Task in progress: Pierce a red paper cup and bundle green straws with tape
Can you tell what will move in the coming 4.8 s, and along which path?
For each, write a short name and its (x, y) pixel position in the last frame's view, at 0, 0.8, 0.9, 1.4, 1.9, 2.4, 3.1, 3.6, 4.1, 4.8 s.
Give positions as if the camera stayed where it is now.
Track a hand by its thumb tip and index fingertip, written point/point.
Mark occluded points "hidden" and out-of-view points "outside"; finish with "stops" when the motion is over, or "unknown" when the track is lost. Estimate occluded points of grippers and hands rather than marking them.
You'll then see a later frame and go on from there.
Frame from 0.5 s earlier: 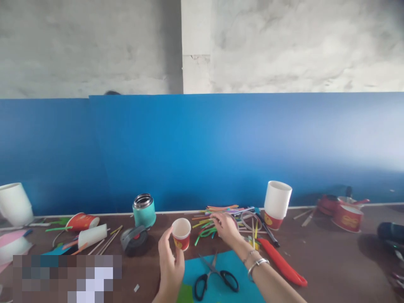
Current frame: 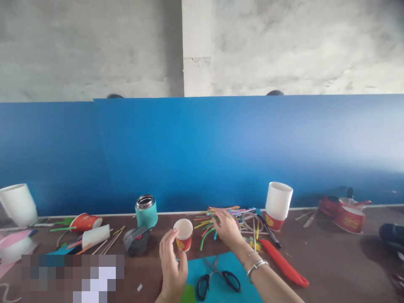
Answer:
black-handled scissors: (215, 272) (215, 272) (215, 272) (215, 272) (215, 272) (215, 272) (215, 272) (215, 272) (214, 276) (243, 261)
bunch of green straws: (213, 224) (206, 247) (200, 252) (204, 259) (205, 262) (204, 270) (198, 273) (196, 270) (194, 272) (192, 270)
white straw: (232, 241) (232, 241) (232, 241) (218, 236) (229, 225) (216, 235) (245, 236) (228, 240) stops
left hand: (178, 247)/(178, 231) (197, 238)/(212, 242) (198, 241)/(207, 241) (208, 251)/(209, 248) (211, 257)/(212, 255) (212, 249)/(216, 255) (205, 252)/(209, 262) (201, 244)/(205, 249) (202, 247)/(206, 247) (199, 241)/(202, 250)
right hand: (217, 220)/(212, 219) (209, 256)/(199, 255) (204, 267)/(195, 271) (218, 236)/(217, 221) (224, 224)/(223, 229) (211, 240)/(215, 253) (235, 216)/(243, 234) (229, 236)/(224, 235) (218, 289)/(217, 268) (237, 270)/(230, 258)

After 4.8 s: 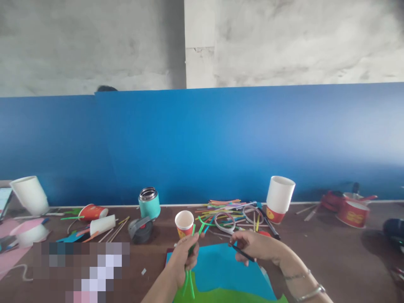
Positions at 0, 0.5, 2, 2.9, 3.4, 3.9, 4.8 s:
black-handled scissors: (242, 252) (238, 251) (234, 250) (230, 287) stops
bunch of green straws: (191, 257) (192, 258) (193, 258) (200, 249) (200, 245) (198, 241) (205, 248)
left hand: (199, 232)/(203, 241) (201, 234)/(201, 247) (199, 230)/(206, 237) (199, 231)/(197, 229) (195, 228)/(194, 225) (190, 223)/(190, 215) (202, 231)/(203, 232)
right hand: (236, 260)/(230, 248) (225, 253)/(226, 249) (221, 252)/(227, 248) (204, 268)/(208, 284) (210, 233)/(214, 257) (216, 242)/(213, 248) (202, 243)/(206, 259)

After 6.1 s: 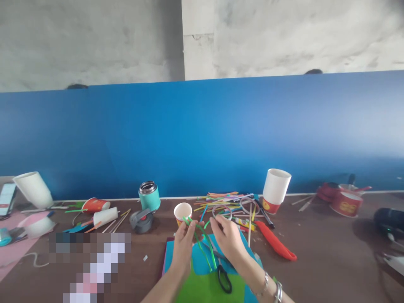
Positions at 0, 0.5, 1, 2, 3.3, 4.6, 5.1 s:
bunch of green straws: (199, 238) (191, 242) (193, 243) (193, 243) (191, 241) (195, 237) (191, 232)
left hand: (196, 222)/(198, 223) (199, 221)/(197, 230) (202, 226)/(200, 234) (203, 226)/(196, 236) (198, 225)/(201, 232) (200, 227)/(204, 231) (197, 222)/(200, 224)
right hand: (210, 218)/(216, 233) (203, 231)/(202, 233) (204, 233)/(204, 241) (205, 233)/(204, 243) (199, 234)/(198, 246) (200, 230)/(195, 238) (197, 231)/(195, 241)

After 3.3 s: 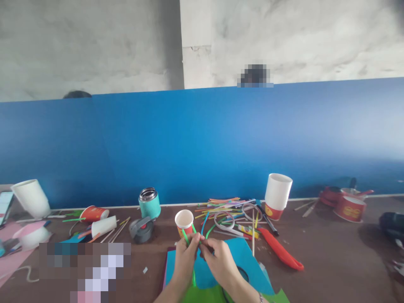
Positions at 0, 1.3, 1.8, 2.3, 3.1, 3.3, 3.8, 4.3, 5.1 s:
bunch of green straws: (193, 251) (197, 246) (193, 240) stops
left hand: (200, 233)/(203, 240) (202, 235)/(206, 239) (199, 230)/(201, 232) (199, 233)/(203, 235) (199, 232)/(203, 233) (202, 236)/(206, 237) (197, 228)/(201, 229) (202, 234)/(205, 236) (203, 235)/(206, 237)
right hand: (201, 243)/(200, 256) (202, 239)/(197, 247) (198, 240)/(197, 250) (201, 239)/(199, 251) (201, 241)/(197, 246) (203, 241)/(200, 249) (201, 244)/(197, 248) (202, 243)/(199, 249) (203, 240)/(200, 250)

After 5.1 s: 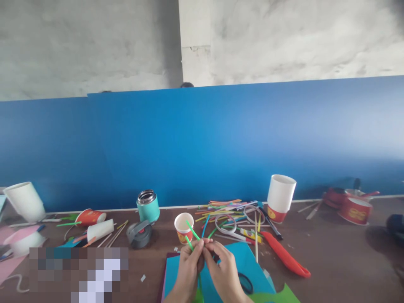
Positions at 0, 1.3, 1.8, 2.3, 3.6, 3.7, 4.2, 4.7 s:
bunch of green straws: (195, 246) (206, 249) (208, 248) (205, 242) stops
left hand: (204, 241)/(208, 242) (213, 250)/(214, 265) (197, 231)/(205, 232) (197, 231)/(204, 233) (204, 239)/(210, 241) (202, 236)/(208, 238) (202, 237)/(208, 239) (203, 241)/(208, 242)
right hand: (204, 246)/(202, 256) (207, 234)/(213, 250) (210, 234)/(211, 241) (202, 247)/(204, 261) unknown

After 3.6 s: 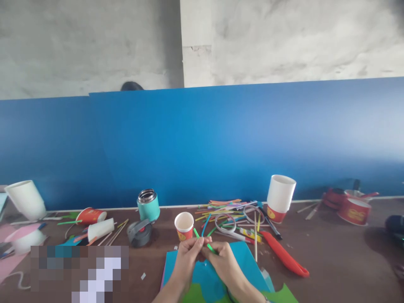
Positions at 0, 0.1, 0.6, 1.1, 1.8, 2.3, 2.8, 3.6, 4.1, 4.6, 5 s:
left hand: (204, 237)/(209, 240) (202, 235)/(207, 237) (202, 236)/(207, 238) (202, 240)/(207, 241) (200, 234)/(204, 242) (203, 236)/(205, 246) (201, 235)/(206, 241) (201, 236)/(207, 240) (201, 235)/(206, 238) (198, 232)/(203, 233) (200, 234)/(204, 238)

